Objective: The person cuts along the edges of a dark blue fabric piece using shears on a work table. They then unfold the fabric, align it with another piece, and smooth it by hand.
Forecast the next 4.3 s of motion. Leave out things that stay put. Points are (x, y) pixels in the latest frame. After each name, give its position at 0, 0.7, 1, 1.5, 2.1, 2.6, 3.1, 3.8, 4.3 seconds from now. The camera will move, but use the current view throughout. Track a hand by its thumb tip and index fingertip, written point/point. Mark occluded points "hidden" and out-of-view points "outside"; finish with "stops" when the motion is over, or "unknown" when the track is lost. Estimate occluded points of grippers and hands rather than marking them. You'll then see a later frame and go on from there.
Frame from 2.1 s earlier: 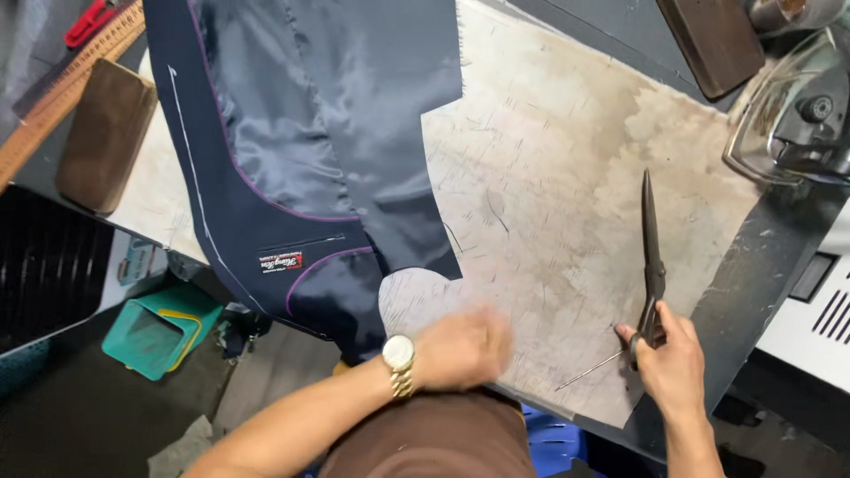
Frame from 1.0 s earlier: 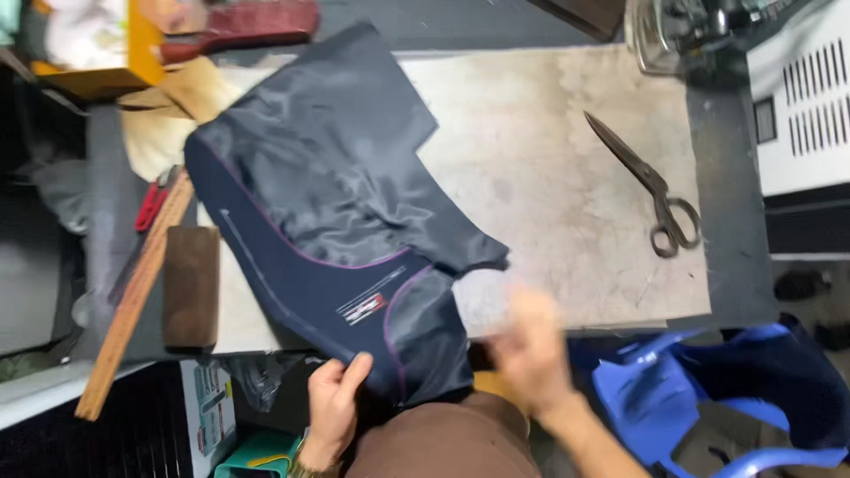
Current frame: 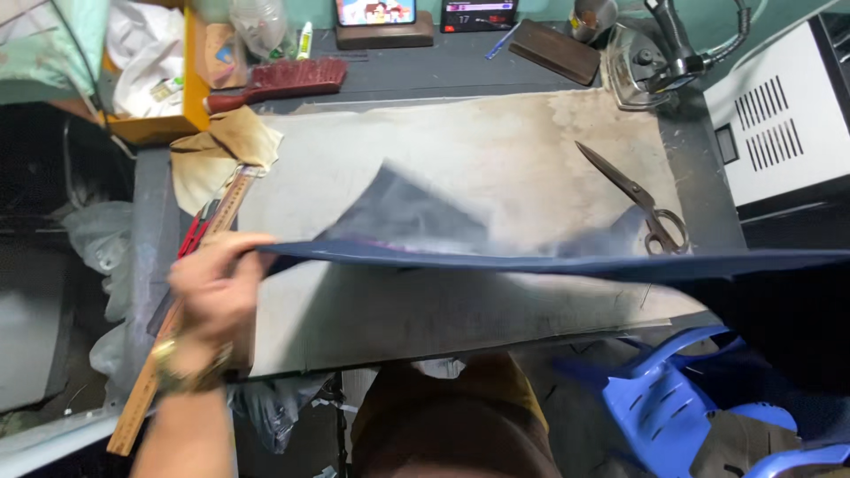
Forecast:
dark blue lined jacket panel: (505, 255) (449, 280) (443, 246) (450, 210) (450, 201) stops
left hand: (259, 250)/(274, 243) (321, 207)/(320, 210) (320, 166)/(315, 166) (376, 150)/(370, 123) (403, 200)/(403, 179) (400, 259)/(399, 229) (359, 196)/(355, 172) (379, 205)/(374, 180) (382, 262)/(373, 235)

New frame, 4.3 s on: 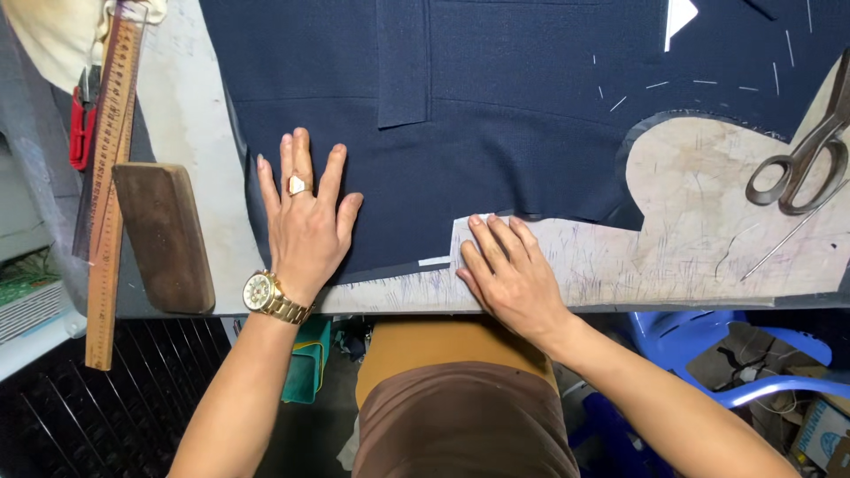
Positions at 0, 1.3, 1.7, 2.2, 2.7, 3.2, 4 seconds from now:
dark blue lined jacket panel: (485, 66) (485, 66) (485, 66) (485, 65) (516, 73) (489, 140) (475, 131)
left hand: (359, 191)/(343, 146) outside (306, 8)/outside outside outside (332, 231)/(345, 213) (391, 42)/(380, 7)
right hand: (456, 261)/(463, 240) outside outside outside outside (615, 222)/(616, 209) (429, 65)/(432, 40)

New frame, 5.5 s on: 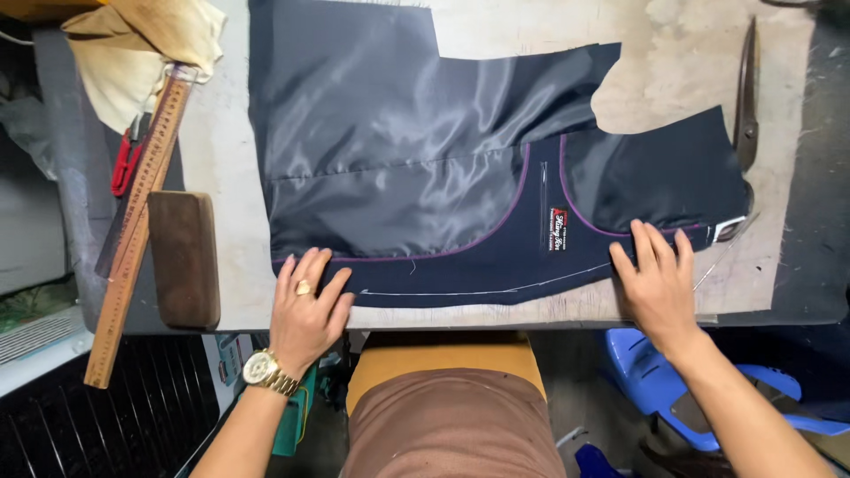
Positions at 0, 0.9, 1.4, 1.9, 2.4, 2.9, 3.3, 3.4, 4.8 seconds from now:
dark blue lined jacket panel: (458, 173) (493, 268) (462, 179) (463, 104) stops
left hand: (347, 292)/(347, 272) outside (276, 71)/(262, 87) (323, 38)/outside (390, 142)/(389, 104) (385, 188)/(384, 155) (420, 208)/(425, 182) (434, 212)/(444, 188) (460, 245)/(464, 213)

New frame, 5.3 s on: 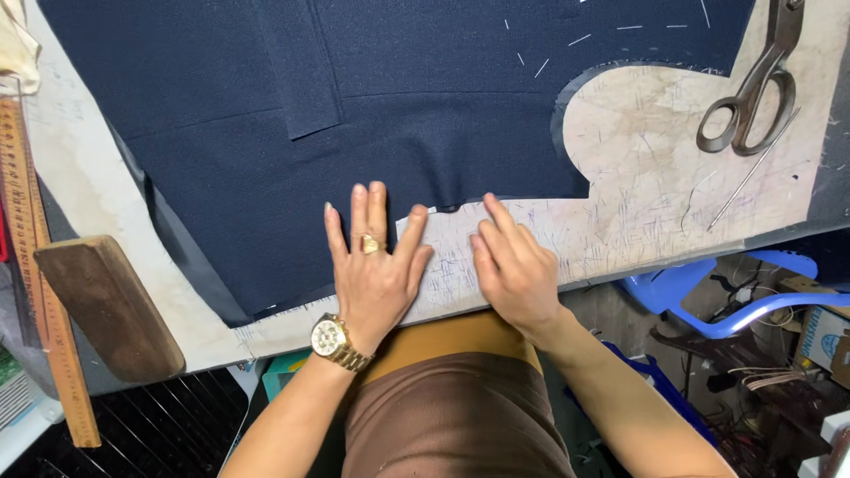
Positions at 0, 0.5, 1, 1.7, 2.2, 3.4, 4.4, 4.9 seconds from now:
left hand: (430, 243)/(425, 206) (433, 198)/(437, 171) (450, 263)/(431, 216) (416, 198)/(418, 172) (433, 195)/(433, 169) (433, 216)/(443, 193) (438, 165)/(439, 134) (457, 179)/(478, 155)
right hand: (474, 240)/(471, 228) (493, 207)/(493, 197) (481, 239)/(483, 224) (478, 241)/(481, 229) (499, 238)/(499, 226) (506, 251)/(499, 229) (517, 172)/(515, 155) (514, 253)/(513, 231)

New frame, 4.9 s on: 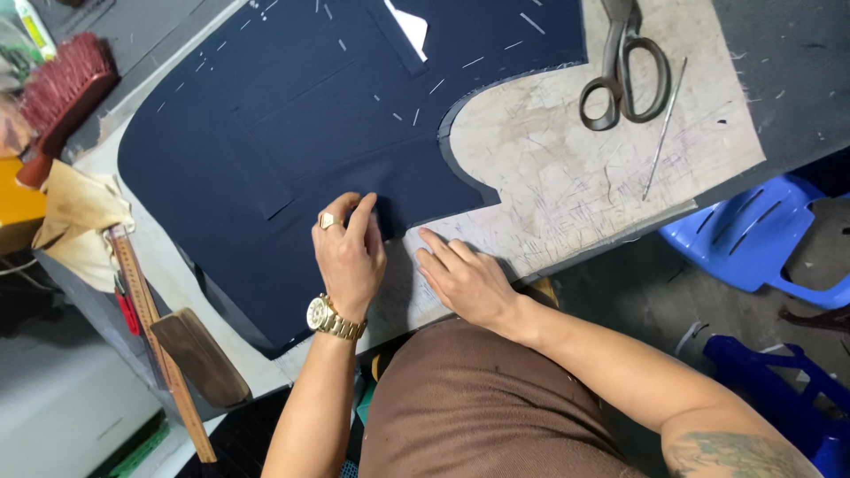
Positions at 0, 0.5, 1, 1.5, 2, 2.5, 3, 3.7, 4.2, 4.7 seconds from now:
left hand: (367, 220)/(373, 199) (356, 226)/(362, 206) (346, 253)/(348, 235) (353, 256)/(356, 237) (368, 222)/(377, 205) (405, 192)/(421, 174) (416, 196)/(427, 195) (429, 203)/(429, 201) (436, 223)/(443, 217) (431, 250)/(416, 234)
right hand: (424, 266)/(418, 248) (422, 263)/(419, 249) (402, 267)/(401, 254) (395, 266)/(395, 252) (397, 268)/(395, 253) (401, 267)/(400, 259) (402, 266)/(405, 265) (476, 231)/(472, 218) (574, 116)/(577, 105) (477, 250)/(467, 243)

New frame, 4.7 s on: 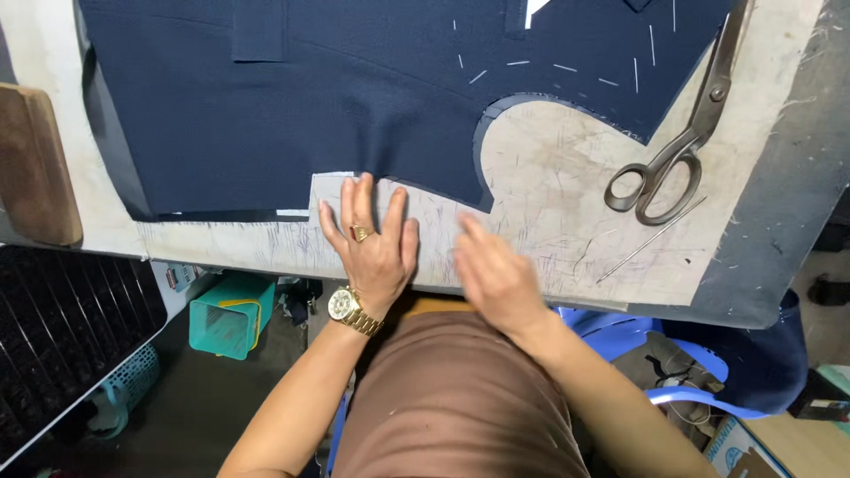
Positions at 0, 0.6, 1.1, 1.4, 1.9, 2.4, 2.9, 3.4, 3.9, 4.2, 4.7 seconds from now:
large metal tailor's shears: (709, 109) (709, 109) (709, 109) (709, 109) (709, 109) (709, 109) (662, 206) (554, 301) (537, 285) (531, 284) (530, 286)
left hand: (410, 218)/(404, 192) (353, 182)/(346, 149) (351, 183)/(349, 154) (349, 185)/(349, 155) (351, 190)/(353, 160) (403, 216)/(415, 199) (437, 205)/(450, 194) (431, 197)/(444, 187) stops
right hand: (455, 247)/(450, 235) (395, 230)/(394, 211) (395, 229)/(393, 211) (396, 230)/(395, 213) (396, 233)/(393, 214) (641, 196)/(653, 187) (629, 231)/(634, 253) (564, 359)/(554, 360) (552, 347)/(567, 366) (541, 348)/(557, 361) (540, 351)/(546, 347)

